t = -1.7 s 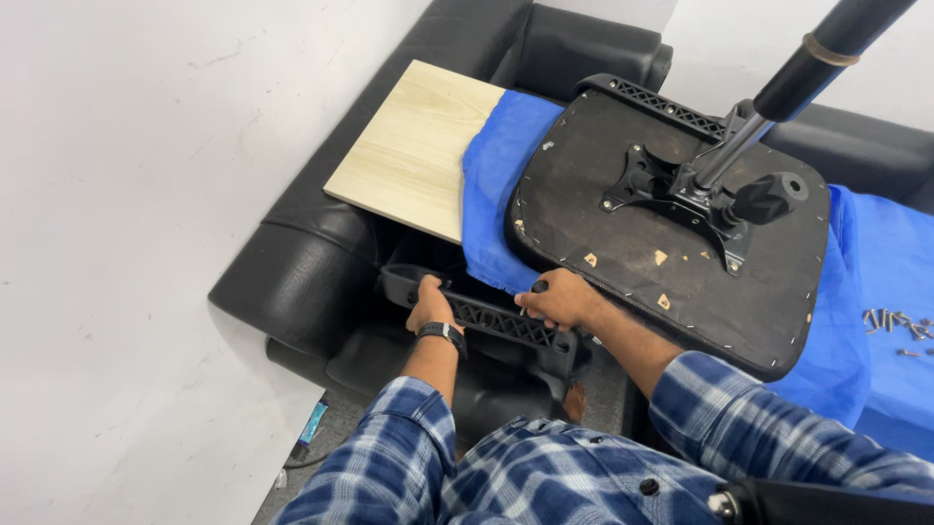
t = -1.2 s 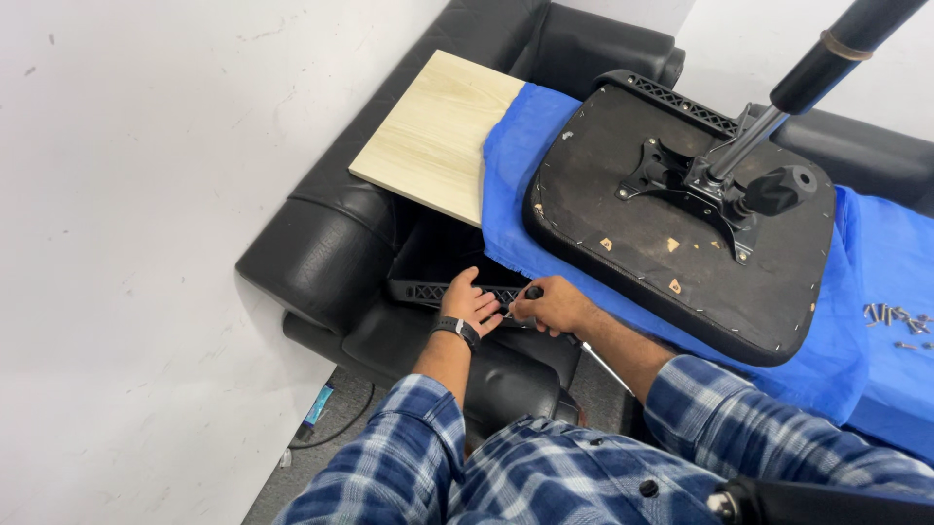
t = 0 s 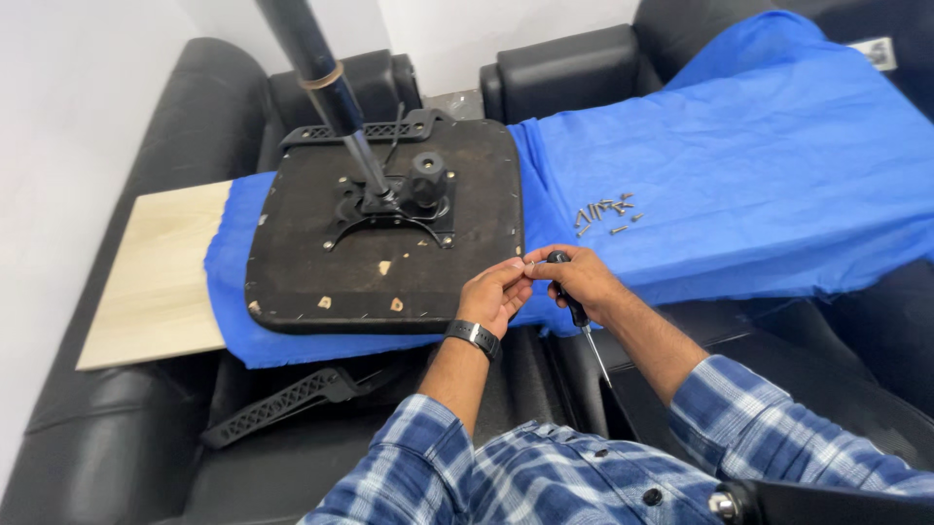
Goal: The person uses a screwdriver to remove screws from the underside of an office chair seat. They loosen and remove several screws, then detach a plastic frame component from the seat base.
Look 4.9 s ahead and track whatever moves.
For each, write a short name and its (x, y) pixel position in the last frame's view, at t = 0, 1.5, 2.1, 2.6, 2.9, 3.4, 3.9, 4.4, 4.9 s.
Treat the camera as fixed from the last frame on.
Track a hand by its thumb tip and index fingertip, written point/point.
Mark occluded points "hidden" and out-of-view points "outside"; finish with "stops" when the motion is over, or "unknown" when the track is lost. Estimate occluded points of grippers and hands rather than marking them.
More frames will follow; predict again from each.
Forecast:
black-handled screwdriver: (581, 321) (587, 314) (494, 405) (412, 370) (401, 301) (462, 198) (560, 176) (531, 156) (501, 135)
left hand: (516, 264)/(520, 260) (512, 260)/(521, 263) (398, 364)/(410, 361) (313, 353)/(330, 351) (318, 312)/(335, 318) (447, 202)/(462, 218) (478, 193)/(483, 205) (410, 176)/(414, 185) (346, 68)/(328, 67)
right hand: (530, 271)/(527, 267) (534, 260)/(535, 270) (422, 381)/(432, 386) (343, 341)/(354, 345) (374, 243)/(380, 246) (449, 145)/(452, 150) (538, 160)/(557, 141) (500, 131)/(512, 115) (366, 115)/(399, 96)

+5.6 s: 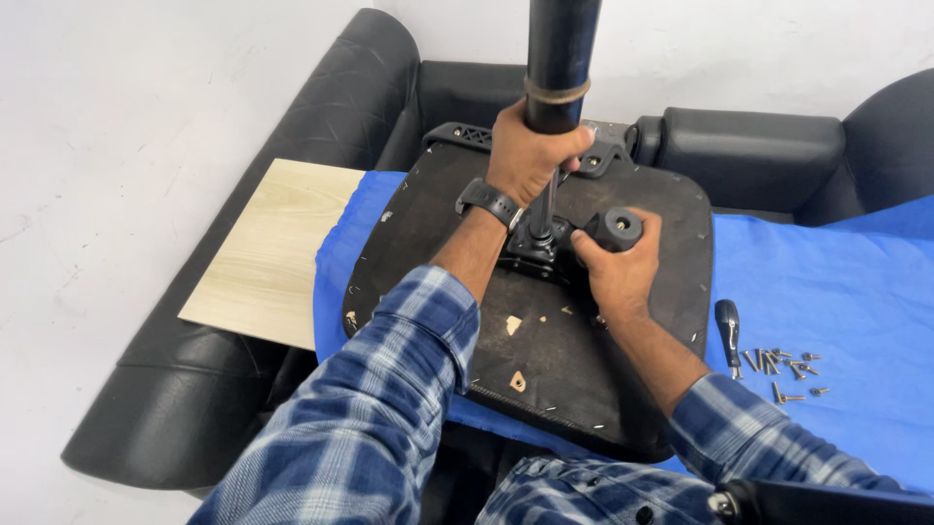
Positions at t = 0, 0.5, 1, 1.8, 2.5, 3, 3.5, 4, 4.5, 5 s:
black-handled screwdriver: (731, 343) (731, 343) (731, 343) (731, 343) (731, 343) (731, 343) (731, 343) (776, 323) (790, 306) (727, 350)
black office chair seat with gas cylinder: (528, 284) (561, 208) (557, 211) (536, 227) (517, 260) stops
left hand: (589, 133)/(576, 125) outside outside (521, 34)/(517, 39) (541, 143)/(506, 117) (517, 295)/(504, 308) (492, 297)/(479, 313) (620, 314)/(607, 309) (717, 326)/(705, 320) (557, 338)/(535, 324)
right hand: (579, 232)/(623, 215) (597, 88)/(634, 47) (517, 54)/(521, 53) (487, 173)/(490, 139) (502, 228)/(512, 192) (651, 314)/(693, 306) (673, 307)/(685, 310) (758, 304)/(799, 301) (784, 287)/(779, 277) (687, 305)/(675, 308)

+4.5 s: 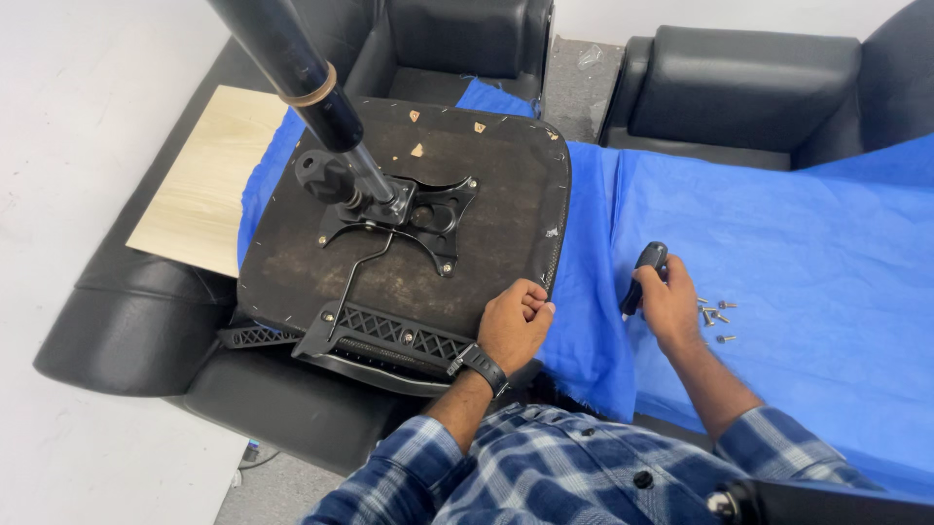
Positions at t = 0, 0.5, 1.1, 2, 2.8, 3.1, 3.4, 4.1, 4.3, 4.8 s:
black-handled screwdriver: (639, 289) (496, 377) (381, 388) (360, 391) (362, 389) (364, 390) (362, 397) (368, 402) (370, 406) (366, 412)
left hand: (551, 307)/(544, 299) (389, 309)/(365, 296) (358, 321)/(317, 306) (349, 312)/(332, 324) (353, 324)/(344, 343) (348, 326)/(343, 340) (345, 315)/(343, 327) (355, 274)/(361, 297) (362, 263)/(367, 291) (358, 264)/(358, 282)
right hand: (639, 269)/(645, 258) (529, 283)/(523, 285) (485, 291)/(487, 284) (475, 296)/(481, 281) stops

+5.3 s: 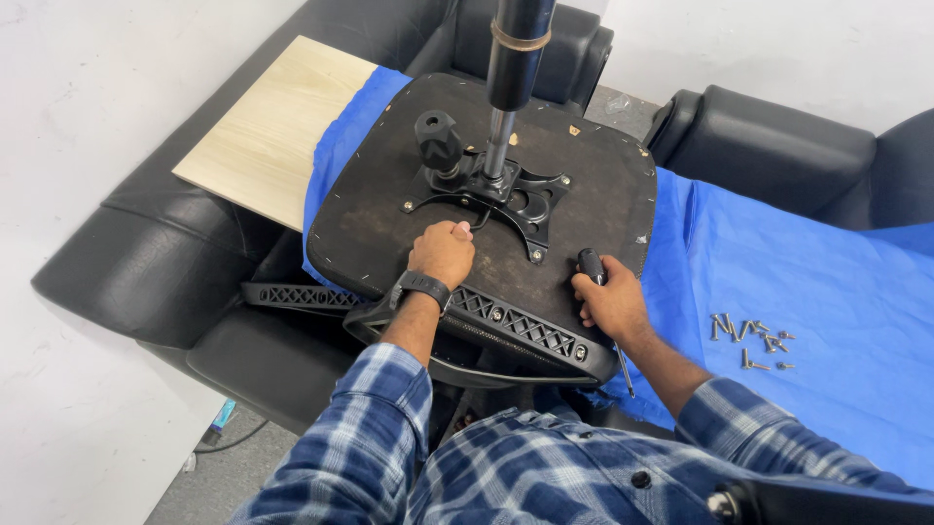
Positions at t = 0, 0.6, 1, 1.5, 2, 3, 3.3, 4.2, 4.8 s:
black-handled screwdriver: (609, 321) (609, 315) (611, 315) (607, 318) (605, 317) (601, 316) (598, 316) (549, 267) (500, 270)
left hand: (467, 228)/(463, 238) (502, 220)/(482, 230) (492, 223)/(481, 235) (493, 221)/(488, 241) (488, 216)/(488, 230) (492, 214)/(476, 219) (488, 212)/(478, 218) (442, 255)/(439, 260) (442, 250)/(434, 261)
right hand: (576, 281)/(579, 273) (578, 276)/(582, 268) (581, 276)/(582, 268) (578, 277)/(581, 269) (575, 276)/(577, 268) (576, 272)/(584, 261) (576, 271)/(583, 261) (543, 199)/(527, 206) (503, 232)/(520, 207)

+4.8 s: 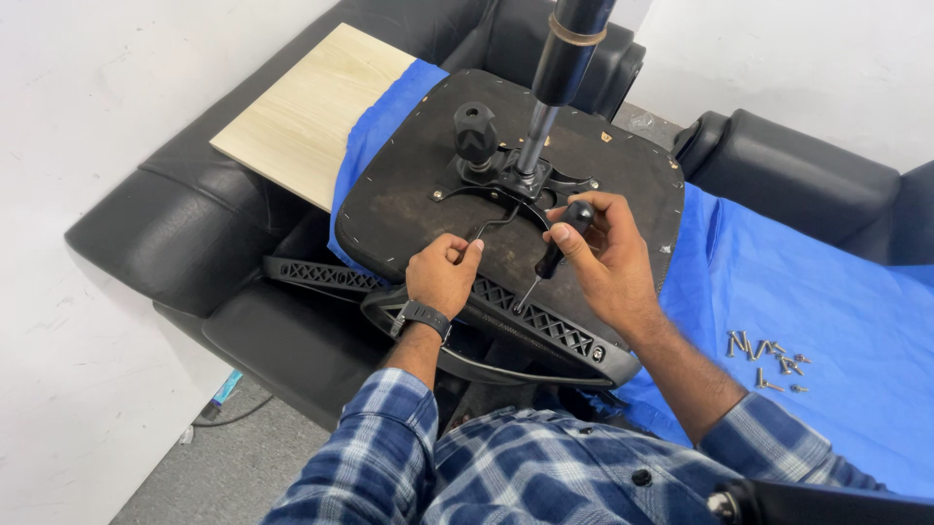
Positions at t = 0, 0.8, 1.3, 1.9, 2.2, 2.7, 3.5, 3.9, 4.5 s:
left hand: (479, 244)/(469, 254) (478, 243)/(468, 256) (478, 240)/(467, 250) (510, 280)/(486, 303) (517, 280)/(499, 296) (510, 280)/(501, 296) (484, 238)/(471, 248) stops
right hand: (557, 229)/(572, 206) (546, 257)/(558, 210) (537, 269)/(546, 232) (537, 272)/(563, 239) (537, 270)/(547, 237) (546, 262)/(552, 232) (567, 241)/(573, 211) (557, 242)/(564, 219) (554, 255)/(567, 232)

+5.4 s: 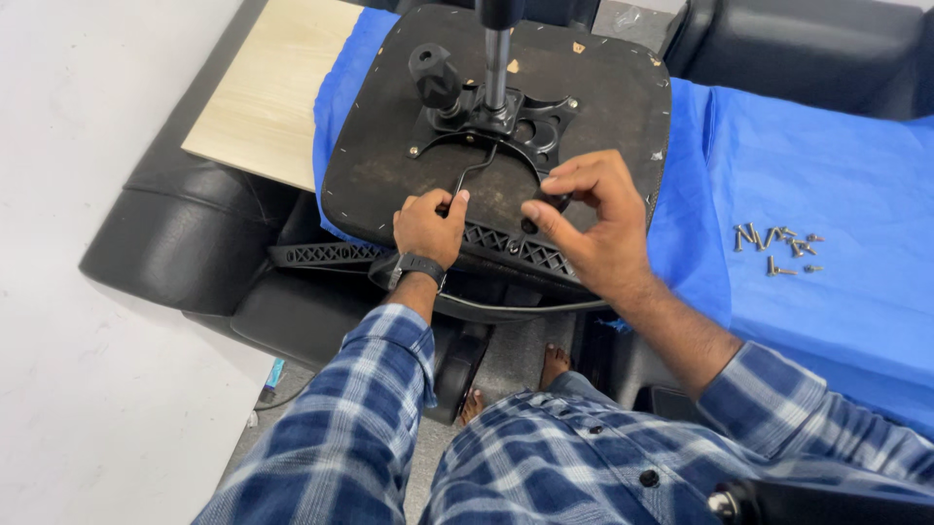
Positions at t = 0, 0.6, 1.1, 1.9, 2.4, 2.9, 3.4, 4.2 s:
black-handled screwdriver: (533, 222) (519, 232) (512, 229) (518, 230) (538, 214) (536, 216) (522, 219) (538, 213)
right hand: (527, 206)/(548, 183) (514, 203)/(539, 176) (509, 208)/(524, 172) (523, 208)/(540, 175) (566, 182)/(576, 155) (570, 184)/(576, 154) (547, 182)/(553, 160) (558, 169)/(577, 154)

